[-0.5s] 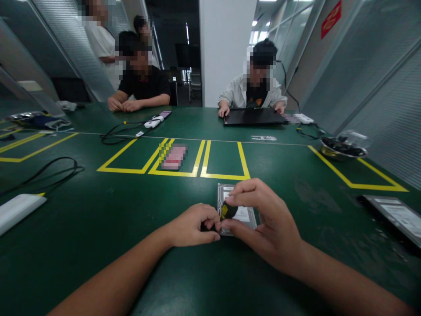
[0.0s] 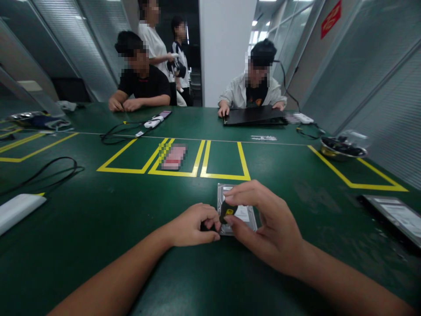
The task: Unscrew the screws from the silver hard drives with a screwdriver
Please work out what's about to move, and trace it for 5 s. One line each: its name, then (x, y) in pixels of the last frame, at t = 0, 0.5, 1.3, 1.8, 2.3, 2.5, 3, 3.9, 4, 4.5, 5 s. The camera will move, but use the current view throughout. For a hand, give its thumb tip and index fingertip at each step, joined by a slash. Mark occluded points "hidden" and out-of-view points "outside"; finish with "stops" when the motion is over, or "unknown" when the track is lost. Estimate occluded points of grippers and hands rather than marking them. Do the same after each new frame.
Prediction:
right hand: (232, 219)/(228, 204) (235, 221)/(225, 205) (234, 217)/(228, 202) (232, 217)/(230, 205) (230, 222)/(225, 204) (231, 222)/(226, 206) (231, 224)/(225, 204) (235, 217)/(226, 203) (236, 217)/(225, 201) (233, 218)/(227, 205) (236, 215)/(220, 198)

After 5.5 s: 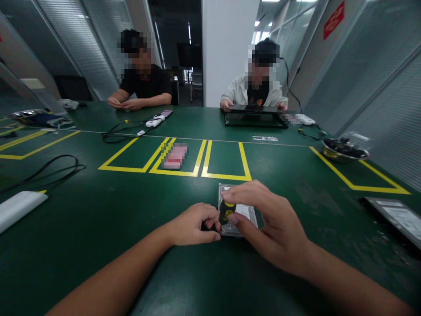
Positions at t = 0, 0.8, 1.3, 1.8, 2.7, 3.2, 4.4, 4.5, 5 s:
black and yellow screwdriver: (226, 211) (227, 213) (231, 213) (230, 212) (227, 212) (227, 212) (230, 208) (232, 207) (299, 186)
right hand: (236, 218)/(226, 202) (234, 219)/(228, 202) (230, 222)/(233, 206) (232, 219)/(231, 205) (235, 219)/(223, 200) (234, 220)/(223, 202) (226, 222)/(221, 200) (227, 219)/(222, 202) (296, 199)/(286, 180)

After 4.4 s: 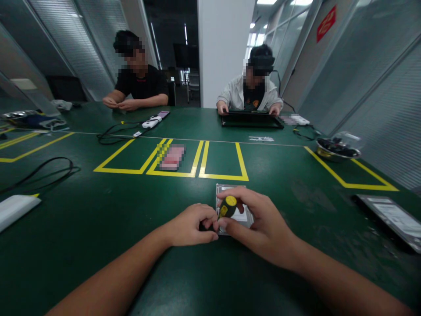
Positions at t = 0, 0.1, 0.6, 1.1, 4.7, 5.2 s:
black and yellow screwdriver: (227, 208) (229, 207) (294, 186) (284, 208) (295, 211) (295, 211)
left hand: (218, 237)/(217, 231) (218, 238)/(215, 231) (215, 240)/(213, 228) (213, 234)/(212, 229) (221, 235)/(225, 218) (232, 256)/(244, 220)
right hand: (223, 222)/(218, 200) (224, 218)/(219, 202) (290, 198)/(281, 179) (303, 230)/(279, 218) unknown

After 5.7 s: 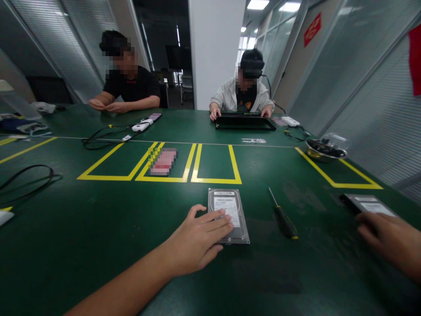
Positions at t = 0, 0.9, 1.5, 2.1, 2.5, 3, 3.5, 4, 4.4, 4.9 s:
silver hard drive with white label: (227, 214) (223, 226) (223, 234) (224, 234) (228, 235) (230, 236) (230, 236) (230, 236) (225, 231) (224, 233)
left hand: (221, 245)/(237, 229) (217, 262)/(232, 245) (219, 274)/(233, 256) (222, 274)/(232, 257) (231, 238)/(232, 243) (250, 220)/(252, 223) (241, 216)/(240, 219) (233, 205)/(235, 208) (230, 202)/(231, 203) (232, 199)/(234, 202)

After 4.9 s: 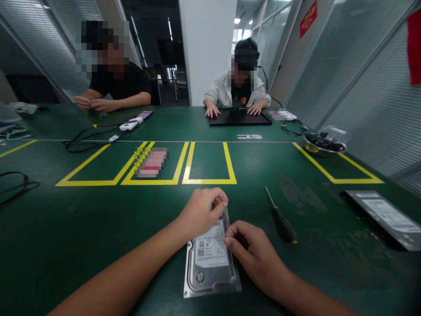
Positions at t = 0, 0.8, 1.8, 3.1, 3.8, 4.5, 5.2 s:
black and yellow screwdriver: (281, 221) (281, 221) (281, 221) (276, 211) (280, 189) (258, 169) (239, 175)
left hand: (224, 203)/(227, 206) (225, 205)/(226, 208) (224, 206)/(226, 211) (218, 221)/(219, 213) stops
right hand: (226, 238)/(228, 246) (225, 238)/(228, 246) (228, 241)/(228, 245) (279, 223)/(275, 211) (277, 188)/(277, 176) (256, 167)/(265, 144) (237, 176)/(242, 160)

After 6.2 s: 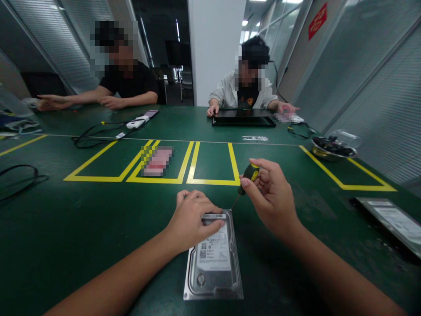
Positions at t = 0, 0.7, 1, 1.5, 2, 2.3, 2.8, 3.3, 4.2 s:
black and yellow screwdriver: (247, 178) (244, 185) (245, 184) (244, 185) stops
left hand: (223, 222)/(224, 214) (222, 219)/(224, 214) (215, 215)/(221, 213) stops
right hand: (244, 181)/(248, 162) (243, 185)/(240, 173) (249, 181)/(243, 170) (249, 182)/(244, 171) (248, 184)/(244, 175) (250, 183)/(247, 173) (251, 183)/(249, 173) (250, 184)/(248, 175) (247, 186)/(247, 176)

